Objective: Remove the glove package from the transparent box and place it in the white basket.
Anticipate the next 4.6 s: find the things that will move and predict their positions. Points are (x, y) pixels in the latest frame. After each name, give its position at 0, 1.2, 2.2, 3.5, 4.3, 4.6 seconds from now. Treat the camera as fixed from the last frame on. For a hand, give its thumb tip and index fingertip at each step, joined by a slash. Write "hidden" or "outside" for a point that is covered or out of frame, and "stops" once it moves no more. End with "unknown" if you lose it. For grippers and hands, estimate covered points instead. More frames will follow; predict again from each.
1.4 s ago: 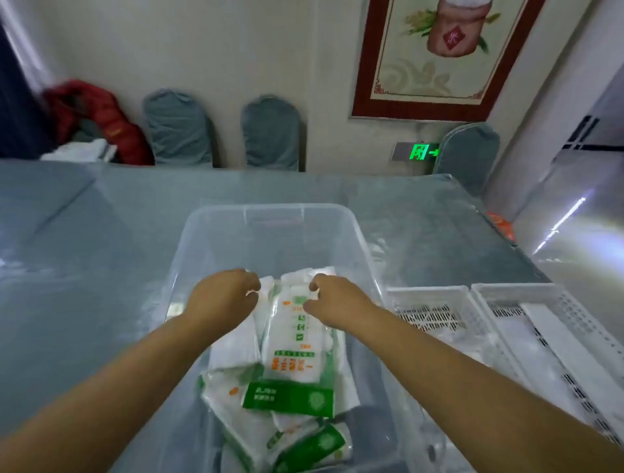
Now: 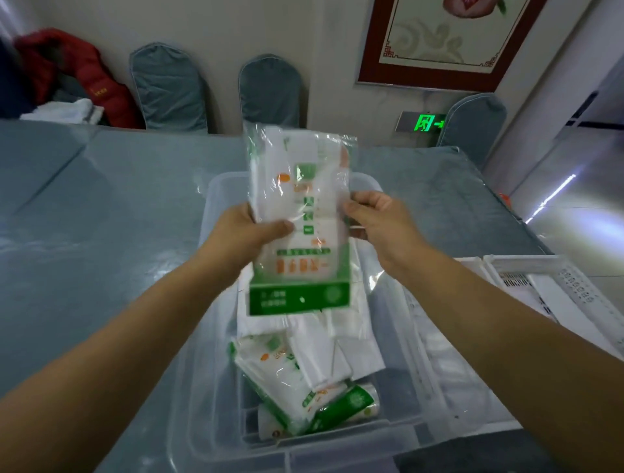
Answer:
green and clear glove package: (300, 222) (255, 195) (323, 185) (608, 277) (523, 226) (477, 236)
green disposable glove package: (293, 388) (314, 331) (297, 207) (617, 283) (527, 233) (482, 243)
left hand: (291, 227)/(287, 215) (246, 189)/(246, 186) (311, 172)/(308, 161) (551, 279)/(552, 258) (460, 286)/(449, 274) (481, 323)/(471, 313)
right hand: (340, 204)/(338, 202) (325, 306)/(327, 307) (368, 195)/(368, 160) outside (518, 228)/(526, 226) (482, 238)/(476, 234)

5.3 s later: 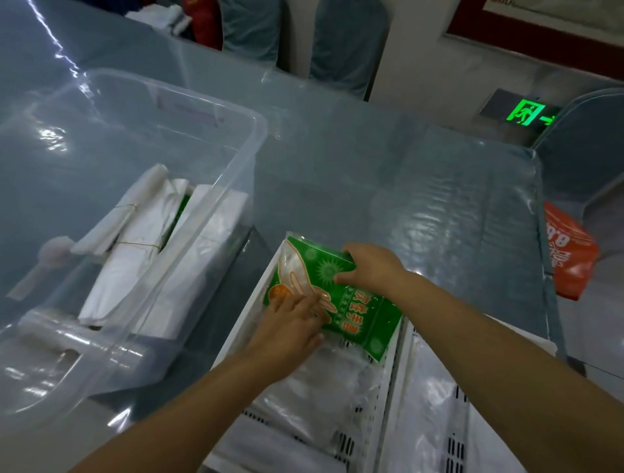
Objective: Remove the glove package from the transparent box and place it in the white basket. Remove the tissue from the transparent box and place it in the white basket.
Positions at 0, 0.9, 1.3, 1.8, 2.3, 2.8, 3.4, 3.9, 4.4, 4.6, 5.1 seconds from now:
green and clear glove package: (336, 278) (341, 261) (346, 264) (357, 272) stops
green disposable glove package: (331, 295) (336, 301) (340, 305) (334, 308) stops
rubber-banded white bag bundle: (132, 252) (132, 252) (132, 252) (132, 252) (132, 252) (117, 254) (110, 145) (175, 159) (184, 161) (183, 162) (170, 164)
rubber-banded white bag bundle: (195, 258) (195, 258) (195, 258) (195, 258) (195, 258) (195, 258) (195, 258) (177, 262) (170, 262) (171, 261) (107, 191)
rubber-banded translucent bag bundle: (122, 210) (122, 210) (122, 210) (122, 210) (122, 210) (122, 210) (122, 210) (122, 210) (100, 202) (74, 191) (74, 191)
left hand: (323, 332)/(329, 311) (334, 317)/(344, 264) (337, 314)/(346, 263) (269, 221)/(290, 189) outside/(19, 147) outside/(16, 150) (43, 182)/(65, 171) (187, 242)/(180, 232) (128, 196)/(128, 174) (167, 245)/(167, 225) (124, 178)/(120, 171)
right hand: (333, 274)/(345, 262) (368, 266)/(372, 272) (392, 272)/(389, 265) (353, 222)/(345, 213) (92, 165)/(87, 166) (113, 236)/(144, 223) (113, 139)/(136, 142) (187, 158)/(189, 167) (187, 155)/(201, 164) (186, 157)/(202, 167) (173, 157)/(190, 165)

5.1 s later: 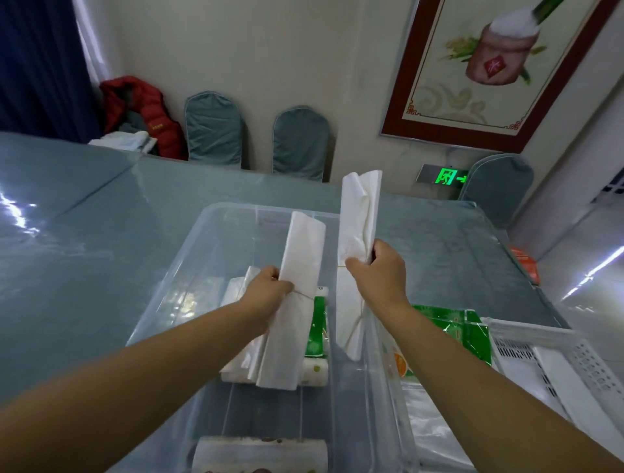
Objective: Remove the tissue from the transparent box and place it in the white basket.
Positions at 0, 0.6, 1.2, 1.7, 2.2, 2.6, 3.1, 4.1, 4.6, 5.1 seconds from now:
rubber-banded white bag bundle: (356, 265) (334, 250) (553, 294) outside outside outside outside outside outside outside
rubber-banded white bag bundle: (293, 297) (323, 237) (528, 282) outside outside outside outside outside outside outside
loose folded white bags: (575, 395) (575, 395) (575, 395) (575, 395) (575, 395) (623, 427) (580, 388) (599, 391) (601, 388) outside
left hand: (290, 285)/(288, 280) (331, 222)/(314, 217) (478, 233)/(486, 234) outside/(606, 353) (608, 423)/(581, 413) (618, 416)/(606, 408) (565, 377)/(565, 371) (572, 381)/(577, 377) (568, 378)/(567, 377) (617, 396)/(617, 390)
right hand: (350, 260)/(361, 263) (304, 262)/(321, 239) (494, 244)/(489, 258) outside outside outside (605, 408)/(622, 396) (608, 409)/outside (605, 409)/(608, 380) outside

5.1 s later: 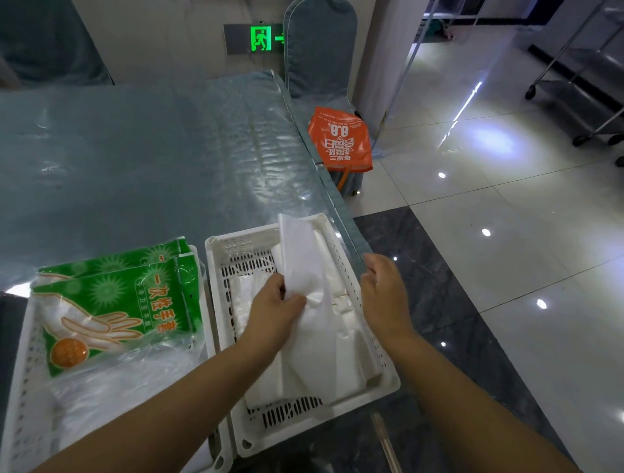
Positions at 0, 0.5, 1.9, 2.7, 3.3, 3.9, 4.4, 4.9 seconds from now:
loose folded white bags: (307, 307) (338, 306) (316, 314) stops
rubber-banded translucent bag bundle: outside outside outside outside outside outside outside (292, 272)
left hand: (299, 297)/(300, 290) (331, 301)/(324, 304) outside outside outside outside outside (195, 333)/(211, 311)
right hand: (366, 270)/(363, 253) (377, 288)/(369, 281) outside outside outside outside outside (284, 270)/(292, 255)

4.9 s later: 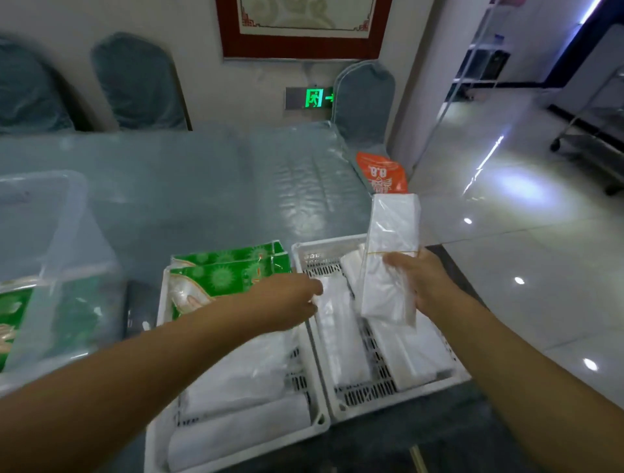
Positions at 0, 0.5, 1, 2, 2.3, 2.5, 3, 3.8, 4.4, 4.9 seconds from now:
rubber-banded translucent bag bundle: (390, 258) (421, 271) (408, 297) (342, 336) (350, 352) stops
loose clear plastic bags: (341, 330) (346, 329) (340, 316) (282, 265) (320, 277) (346, 302) (338, 312) (337, 308) (347, 300) (344, 333)
left hand: (315, 302)/(321, 288) (343, 325)/(369, 320) (339, 311)/(350, 313) (265, 265)/(279, 257) (318, 279)/(331, 277) (345, 300)/(357, 297) (313, 318)/(331, 289) (313, 308)/(338, 284) (324, 268)/(320, 258) (330, 281)/(329, 274)
right hand: (381, 259)/(385, 249) (411, 272)/(414, 263) (396, 294)/(403, 281) (344, 323)/(353, 307) (381, 288)/(377, 282) (396, 278)/(388, 284) (360, 332)/(370, 322) (369, 310)/(365, 303) (360, 325)/(362, 321) (351, 353)/(360, 323)

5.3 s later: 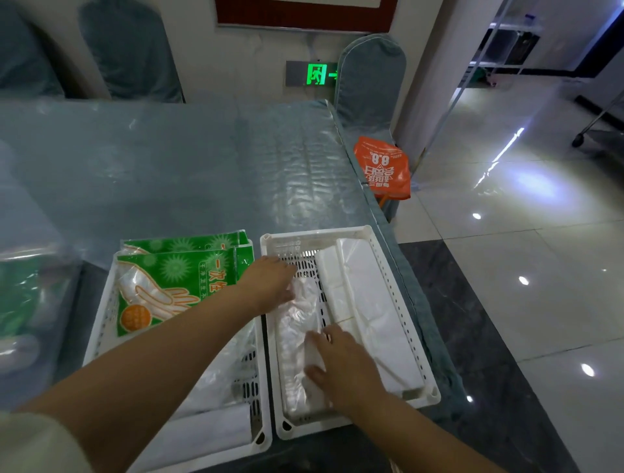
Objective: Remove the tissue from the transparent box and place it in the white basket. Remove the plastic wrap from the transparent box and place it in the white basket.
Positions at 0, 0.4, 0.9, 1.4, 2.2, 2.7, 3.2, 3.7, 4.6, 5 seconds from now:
green glove package with sticker: (19, 297) (19, 297) (19, 297) outside outside (45, 120) (200, 227) (200, 286) (207, 286) (206, 288)
left hand: (293, 291)/(293, 275) (150, 222)/(158, 187) outside outside outside outside (114, 167)/(111, 149) (145, 305)/(130, 247) (175, 320)/(175, 268) (167, 321)/(181, 271)
right hand: (303, 362)/(305, 324) (241, 268)/(233, 254) outside outside outside outside/(10, 127) (201, 228)/(200, 210) (192, 280)/(187, 261) (189, 241)/(194, 242) (189, 239)/(189, 236)

